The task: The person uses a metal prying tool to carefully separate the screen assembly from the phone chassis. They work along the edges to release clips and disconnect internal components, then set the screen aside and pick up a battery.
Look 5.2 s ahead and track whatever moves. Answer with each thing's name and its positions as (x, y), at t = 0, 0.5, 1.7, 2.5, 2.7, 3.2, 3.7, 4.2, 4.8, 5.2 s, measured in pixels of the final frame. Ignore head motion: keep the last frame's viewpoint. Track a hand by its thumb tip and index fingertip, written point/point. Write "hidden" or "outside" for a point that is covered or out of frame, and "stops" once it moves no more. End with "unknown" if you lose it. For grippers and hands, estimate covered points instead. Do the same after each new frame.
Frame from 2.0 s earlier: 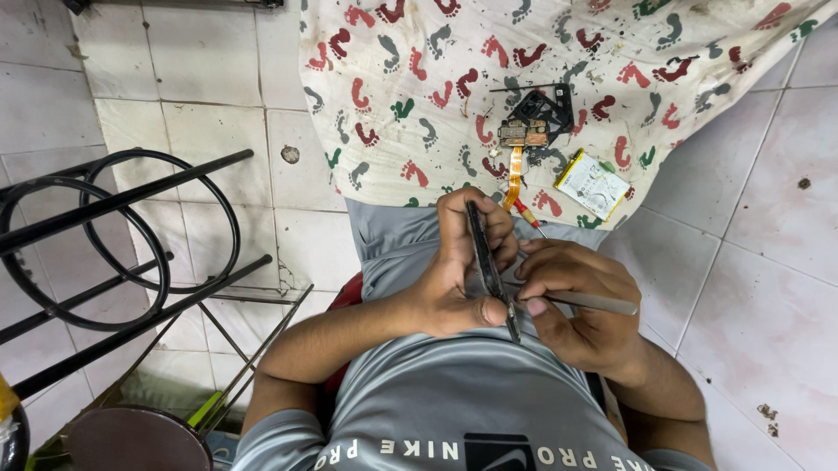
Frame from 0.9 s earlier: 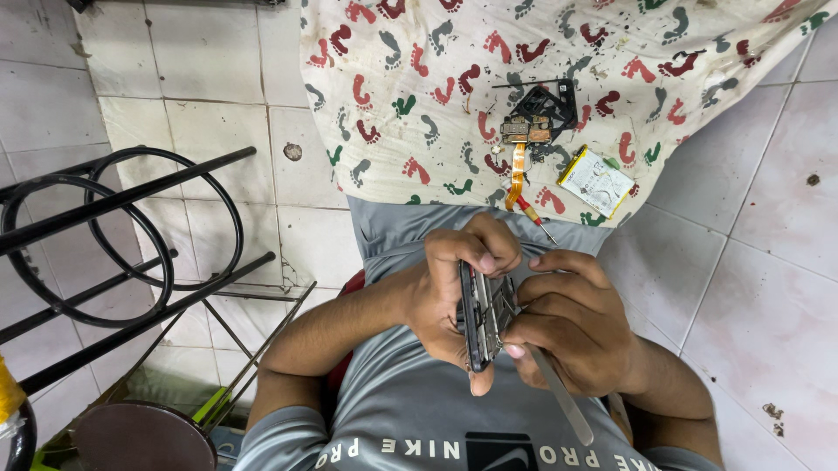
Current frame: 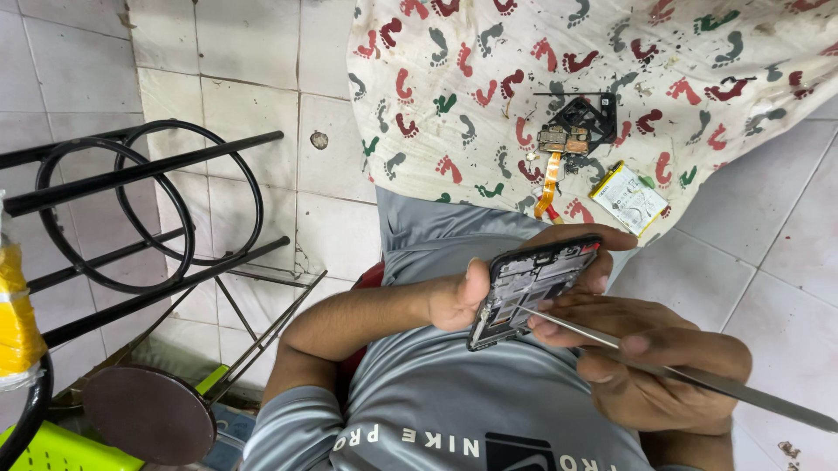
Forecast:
opened phone chassis: (530, 288) (533, 291) (555, 296) (552, 305) (552, 306) (551, 307) (536, 287) (542, 290) (539, 288) (526, 267)
metal tweezers prying tool: (668, 369) (651, 363) (640, 329) (633, 298) (632, 298) (632, 308) (650, 308) (635, 279) (629, 273) (639, 288)
left hand: (462, 268)/(615, 242) (476, 279)/(619, 257) (506, 313)/(604, 272) (519, 322)/(603, 272) (519, 327)/(599, 272) (512, 320)/(616, 266) (495, 274)/(604, 260) (508, 300)/(599, 262) (506, 290)/(596, 260) (492, 233)/(599, 227)
right hand: (596, 360)/(626, 331) (570, 358)/(598, 334) (575, 339)/(599, 316) (578, 329)/(594, 298) (584, 330)/(596, 298) (580, 335)/(592, 303) (586, 320)/(612, 296) (581, 307)/(596, 277) (578, 302)/(590, 274) (568, 296)/(587, 280)

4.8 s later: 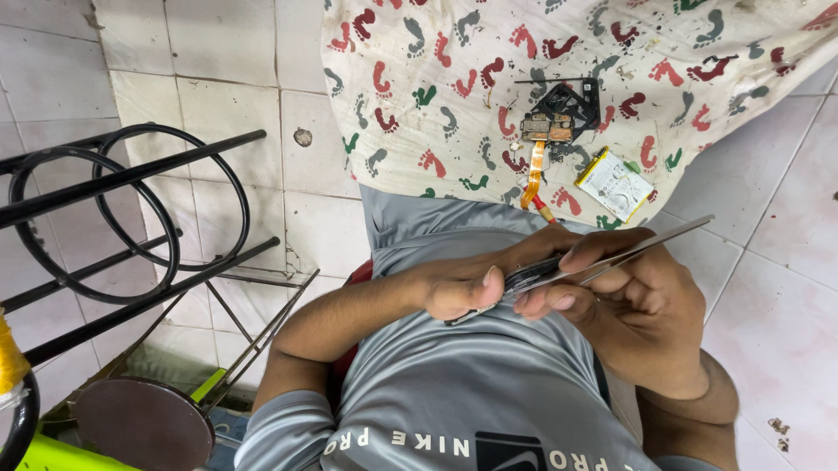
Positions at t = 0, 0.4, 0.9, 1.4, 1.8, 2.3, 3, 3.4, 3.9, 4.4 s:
opened phone chassis: (524, 279) (510, 258) (505, 249) (506, 251) (507, 250) (505, 247) (508, 244) (487, 226) (473, 217) (482, 264)
metal tweezers prying tool: (613, 259) (622, 274) (509, 282) (515, 282) (512, 277) (529, 262) (521, 267) (617, 184) (667, 131) (716, 287)
left hand: (489, 282)/(581, 248) (473, 225)/(582, 214) (483, 213)/(564, 200) (492, 217)/(575, 201) (495, 210)/(575, 199) (485, 192)/(571, 192) (487, 193)/(563, 174) (453, 147)/(541, 169) (445, 148)/(538, 161) (443, 181)/(558, 199)
right hand: (564, 291)/(574, 262) (553, 285)/(570, 268) (514, 271)/(511, 251) (500, 273)/(517, 257) (507, 268)/(520, 250) (512, 259)/(525, 237) (498, 255)/(525, 239) (583, 177)/(588, 185) (615, 134)/(620, 136) (671, 277)/(727, 266)

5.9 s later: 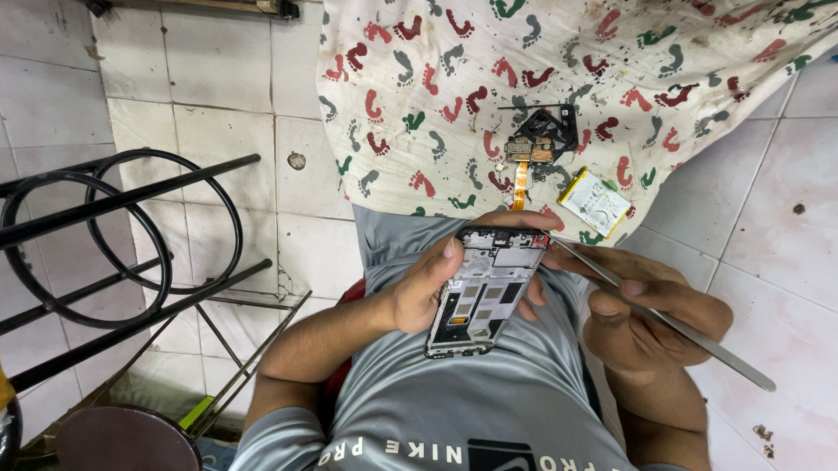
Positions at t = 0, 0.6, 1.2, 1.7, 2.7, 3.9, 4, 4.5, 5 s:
opened phone chassis: (484, 289) (497, 291) (506, 291) (496, 291) (479, 285) (479, 281) (478, 280) (483, 273) (482, 267)
metal tweezers prying tool: (648, 307) (552, 299) (556, 295) (585, 296) (614, 282) (609, 172) (609, 172) (656, 190) (659, 209)
left hand: (449, 240)/(548, 223) (461, 269)/(518, 203) (469, 284)/(508, 208) (458, 261)/(529, 218) (514, 251)/(526, 226) (491, 218)/(528, 213) (477, 212)/(523, 211) (465, 190)/(536, 205) (464, 178)/(531, 191)
right hand: (600, 300)/(651, 283) (525, 282)/(548, 278) (511, 270)/(549, 268) (545, 272)/(588, 277) (568, 272)/(589, 261) (558, 192)/(562, 183) (556, 187)/(562, 176) (608, 189)/(605, 181) (607, 209)/(611, 194)

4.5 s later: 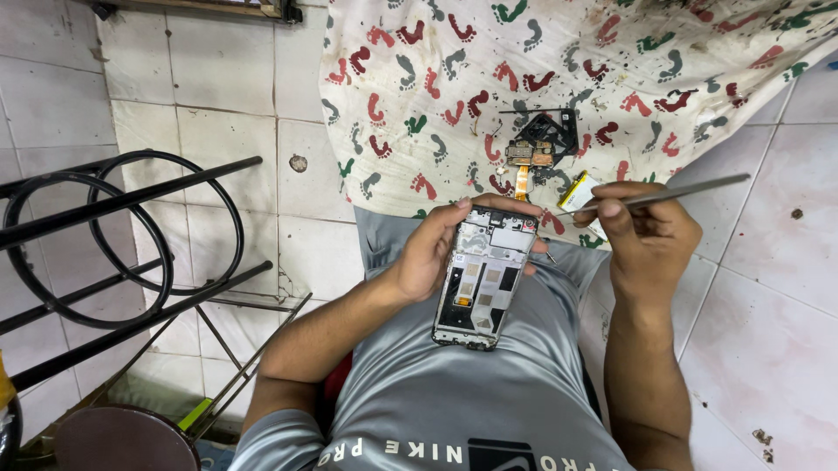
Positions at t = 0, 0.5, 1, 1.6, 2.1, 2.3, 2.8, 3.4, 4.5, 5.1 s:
opened phone chassis: (483, 277) (482, 273) (480, 254) (457, 226) (420, 197) (417, 216) (433, 217) (485, 202) outside outside
metal tweezers prying tool: (651, 198) (657, 218) (615, 231) (622, 243) (611, 263) (611, 271) (557, 260) (566, 236) outside outside
left hand: (466, 196)/(535, 211) (464, 185)/(530, 198) (439, 165)/(510, 163) (398, 143)/(475, 127) (326, 117)/(416, 75) (325, 135)/(417, 94) (337, 145)/(412, 98) (401, 136)/(477, 88) (368, 130)/(404, 80) (414, 115)/(442, 84)
right hand: (604, 196)/(602, 189) (604, 215)/(607, 201) (573, 241)/(573, 216) (571, 247)/(593, 205) (566, 267)/(584, 232) (566, 277)/(585, 241) (509, 296)/(541, 227) (519, 260)/(533, 210) outside outside

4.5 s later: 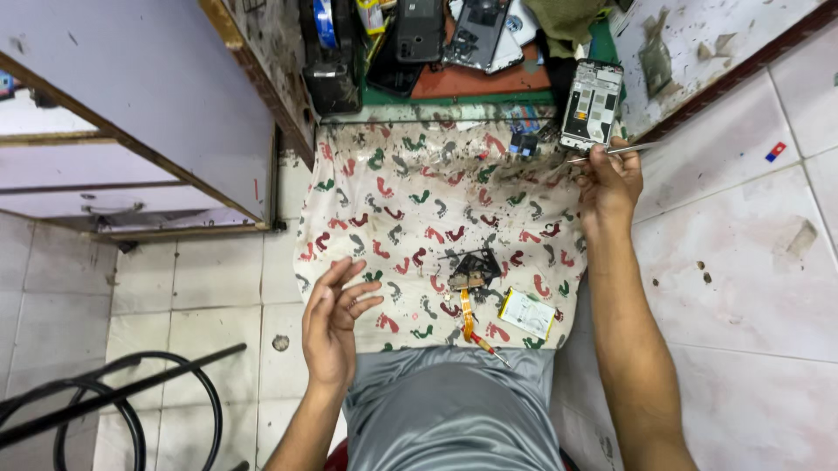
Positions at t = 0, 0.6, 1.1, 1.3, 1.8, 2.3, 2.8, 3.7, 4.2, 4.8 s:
metal tweezers prying tool: (611, 152) (593, 149) (503, 133) (489, 134) (490, 141) stops
white phone screen panel: (505, 52) (505, 52) (505, 52) (505, 52) (505, 52) (553, 41) (414, 369) (309, 335) (309, 355) (269, 364)
footprint-patterned cloth: (445, 235) (445, 235) (445, 235) (445, 235) (445, 235) (445, 235) (445, 235) (445, 235) (467, 234) (480, 244)
left hand: (327, 290)/(348, 259) (359, 280)/(375, 260) (342, 279)/(360, 266) (337, 281)/(356, 267) (362, 290)/(379, 279) (361, 291)/(378, 279) (436, 333)/(463, 322) (306, 307)/(307, 296) (313, 323)/(319, 313) (283, 330)/(291, 327)
right hand: (598, 145)/(613, 135) (572, 156)/(579, 147) (512, 139)/(517, 136) (520, 141)/(522, 129) (484, 95)/(519, 53) (559, 94)/(584, 52) (467, 353)/(437, 314) (567, 295)/(598, 275) (567, 321)/(571, 317) (596, 316)/(597, 315)

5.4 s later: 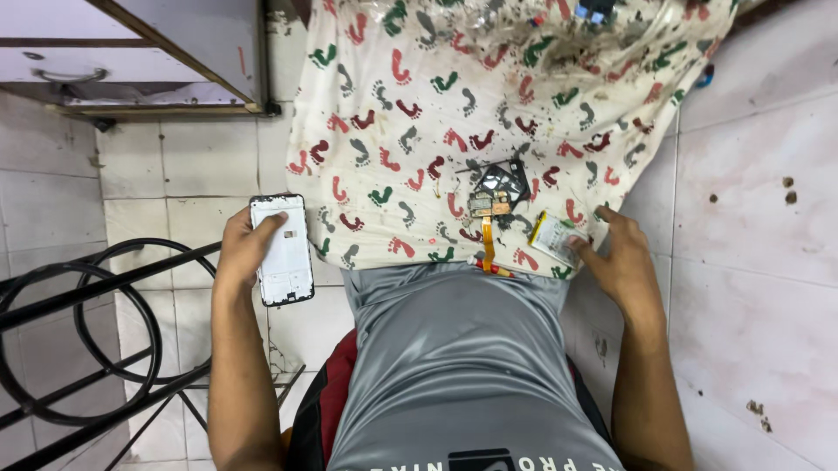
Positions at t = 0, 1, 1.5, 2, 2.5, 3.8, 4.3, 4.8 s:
white phone screen panel: (281, 250) (360, 273) (366, 261) (358, 267) (358, 267) (357, 264) (335, 255) (334, 247)
yellow-edged phone battery: (559, 239) (578, 224) (546, 232) (462, 261) (463, 267) (542, 210) (527, 213) (527, 213)
left hand: (283, 218)/(288, 210) (358, 244)/(365, 236) (379, 233)/(354, 200) (467, 261)/(462, 248) (454, 256)/(465, 250) (385, 232)/(365, 196) (366, 243)/(299, 204) (366, 237)/(301, 202)
right hand: (567, 238)/(598, 201) (568, 224)/(574, 200) (533, 241)/(542, 210) (475, 266)/(471, 251) (482, 265)/(472, 262) (552, 225)/(555, 211) (417, 21)/outside unknown

